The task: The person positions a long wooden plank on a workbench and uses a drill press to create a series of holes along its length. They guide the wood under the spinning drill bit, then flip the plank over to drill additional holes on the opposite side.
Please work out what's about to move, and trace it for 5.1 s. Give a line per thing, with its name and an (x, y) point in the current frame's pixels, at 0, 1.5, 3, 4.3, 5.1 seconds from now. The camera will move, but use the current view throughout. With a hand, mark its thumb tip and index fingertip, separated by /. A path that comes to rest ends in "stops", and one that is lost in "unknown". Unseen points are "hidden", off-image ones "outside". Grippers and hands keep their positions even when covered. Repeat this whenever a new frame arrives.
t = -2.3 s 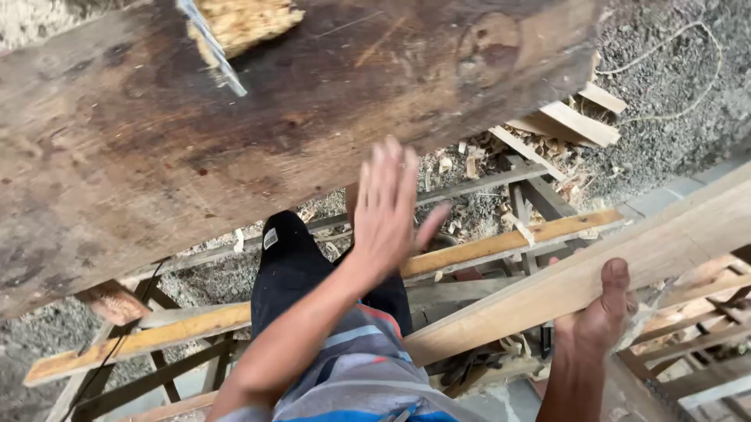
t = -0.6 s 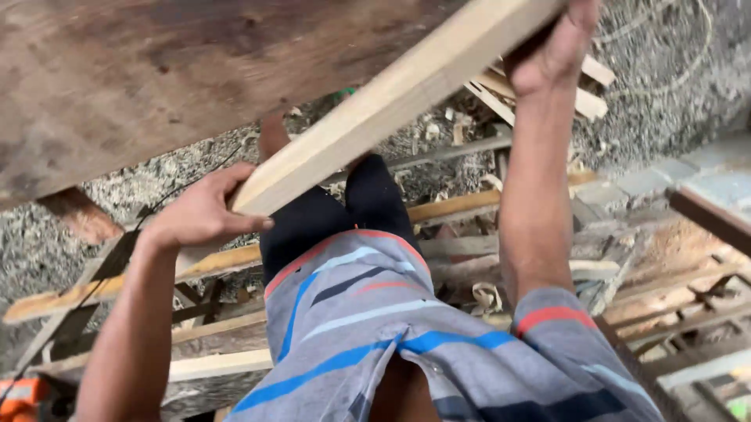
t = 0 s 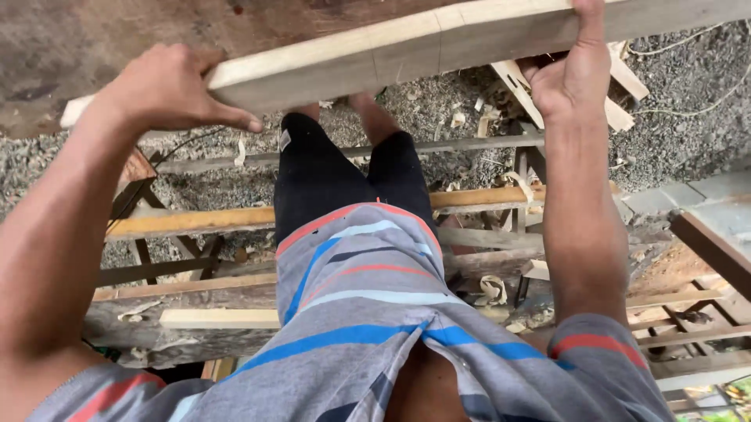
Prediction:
long pale wooden plank: (434, 42) outside outside outside outside
left hand: (263, 133)/(221, 96) (177, 37)/outside outside outside outside
right hand: outside/(582, 26) outside outside outside outside

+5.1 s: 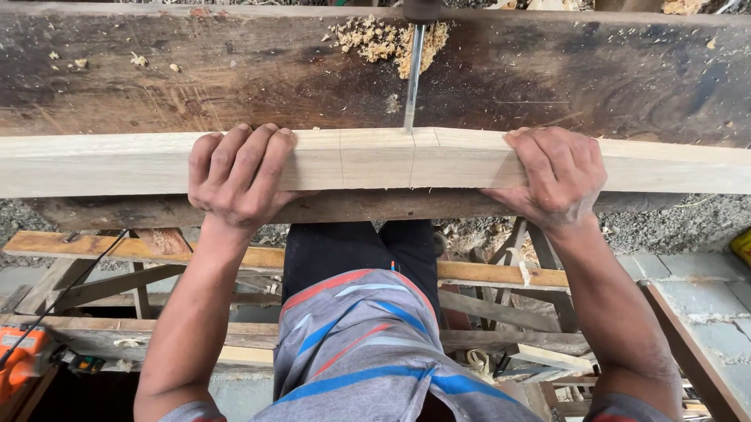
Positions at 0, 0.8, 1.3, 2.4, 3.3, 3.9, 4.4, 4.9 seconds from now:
long pale wooden plank: (413, 159) (412, 154) (413, 155) (412, 150) (413, 129) (412, 144) (450, 175) (466, 162)
left hand: (315, 178)/(283, 136) (314, 167)/(282, 132) (315, 169)/(282, 132) (308, 157)/(278, 125) (276, 117)/(274, 104) (297, 150)/(279, 121) (322, 199)/(298, 153) (326, 182)/(308, 144)
right hand: (478, 179)/(511, 136) (474, 173)/(511, 133) (475, 174)/(511, 134) (481, 173)/(514, 128) (488, 160)/(523, 105) (489, 178)/(523, 119) (508, 202)/(544, 156) (525, 192)/(551, 142)

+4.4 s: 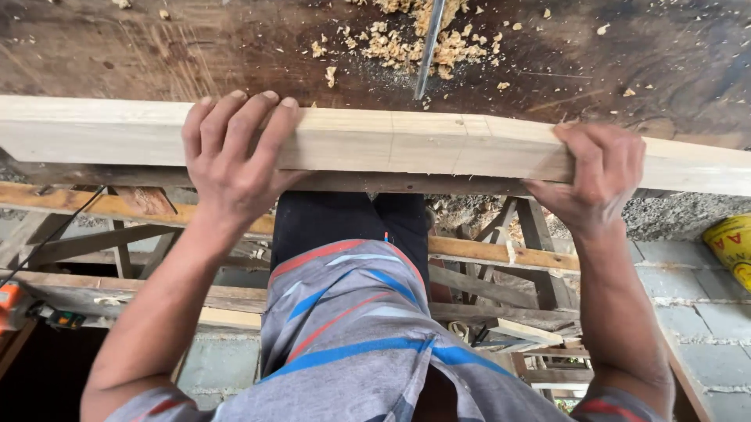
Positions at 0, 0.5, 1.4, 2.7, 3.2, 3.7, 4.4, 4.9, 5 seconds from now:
long pale wooden plank: (460, 144) (480, 130) (489, 122) (494, 101) (501, 84) (494, 111) (474, 123) (476, 111) (476, 112)
left hand: (321, 162)/(296, 108) (327, 142)/(308, 97) (324, 135)/(305, 85) (323, 113)/(302, 62) (326, 100)/(302, 40) (339, 143)/(303, 72) (318, 131)/(300, 94) (305, 112)/(299, 83) (300, 104)/(300, 81)
right hand: (516, 177)/(559, 130) (535, 168)/(568, 115) (541, 158)/(579, 105) (549, 127)/(588, 84) (558, 124)/(596, 71) (549, 151)/(591, 90) (525, 161)/(562, 107) (530, 152)/(566, 100) (528, 151)/(565, 99)

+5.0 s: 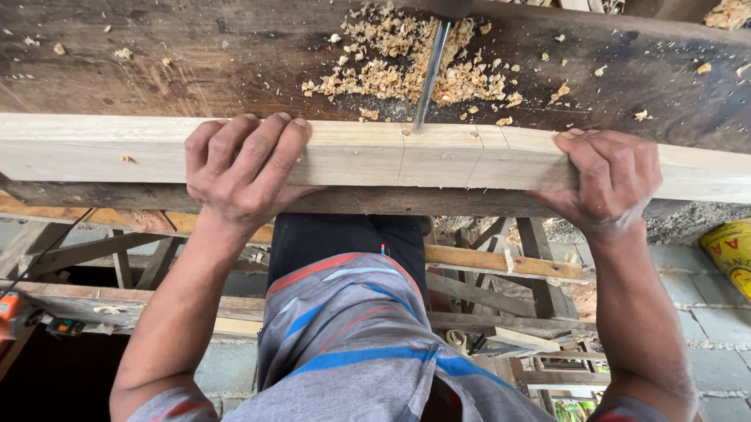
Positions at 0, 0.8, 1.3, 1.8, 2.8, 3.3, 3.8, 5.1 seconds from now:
long pale wooden plank: (476, 156) (482, 144) (488, 135) (479, 150) (491, 137) (491, 139) (494, 132) (491, 144)
left hand: (301, 152)/(301, 126) (307, 144)/(295, 111) (312, 155)/(291, 94) (319, 182)/(295, 116) (328, 146)/(302, 93) (331, 166)/(309, 110) (333, 141)/(309, 101) (327, 156)/(305, 112)
right hand: (528, 190)/(566, 140) (540, 183)/(575, 128) (547, 178)/(583, 119) (534, 187)/(579, 132) (543, 177)/(588, 123) (546, 179)/(581, 132) (553, 175)/(590, 128) (542, 184)/(581, 130)

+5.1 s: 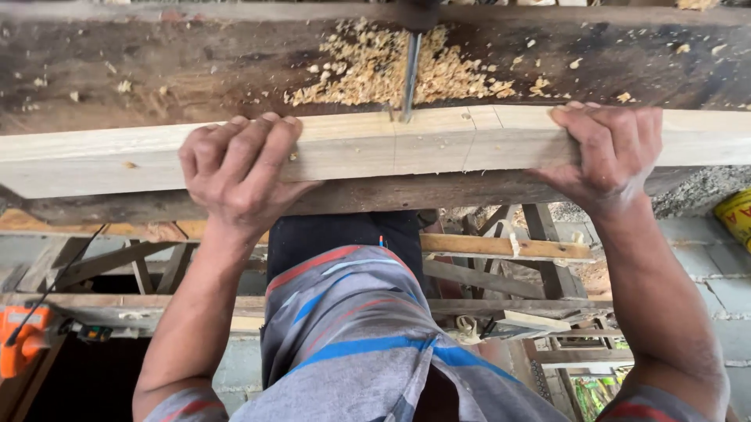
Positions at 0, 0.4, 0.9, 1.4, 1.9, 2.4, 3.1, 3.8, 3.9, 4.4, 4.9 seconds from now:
long pale wooden plank: (472, 138) (464, 147) (473, 137) (480, 125) (476, 128) (479, 120) (478, 119) (428, 185) (424, 189) (416, 178) (418, 160)
left hand: (317, 163)/(294, 123) (314, 165)/(302, 146) (326, 158)/(304, 124) (320, 133)/(304, 106) (302, 128)/(301, 115) (295, 121)/(297, 102) (283, 105)/(292, 98) (420, 238)/(423, 196) (429, 219)/(452, 192) (303, 185)/(298, 163) (302, 188)/(286, 134)
right hand: (526, 171)/(562, 115) (524, 170)/(555, 127) (530, 167)/(565, 116) (532, 158)/(574, 109) (533, 160)/(569, 111) (538, 157)/(572, 105) (553, 135)/(570, 107) (479, 212)/(500, 166) (474, 209)/(499, 169) (471, 196)/(498, 156) (479, 184)/(503, 138)

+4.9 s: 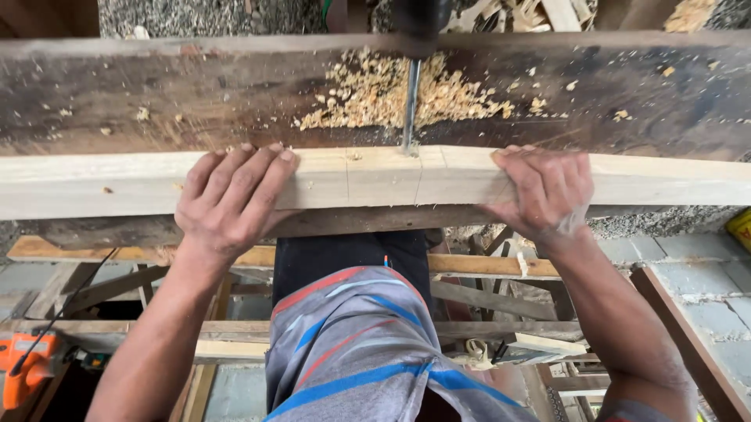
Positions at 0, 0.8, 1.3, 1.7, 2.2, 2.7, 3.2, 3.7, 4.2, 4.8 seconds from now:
long pale wooden plank: (419, 175) (419, 167) (419, 152) (419, 158) (413, 174) (418, 146) (413, 171) (414, 158) (417, 148) (415, 151)
left hand: (304, 204)/(289, 151) (301, 192)/(283, 147) (290, 178)/(279, 132) (294, 184)/(277, 136) (295, 193)/(287, 165) (293, 181)/(282, 128) (287, 182)/(288, 162) (291, 177)/(282, 146) (287, 148)/(279, 126) (291, 168)/(279, 138)
right hand: (481, 198)/(503, 153) (477, 188)/(504, 142) (480, 178)/(508, 122) (496, 156)/(511, 125) (476, 196)/(498, 147) (481, 182)/(510, 129) (475, 192)/(497, 148) (476, 187)/(500, 136) (478, 180)/(509, 127) (485, 167)/(504, 126)

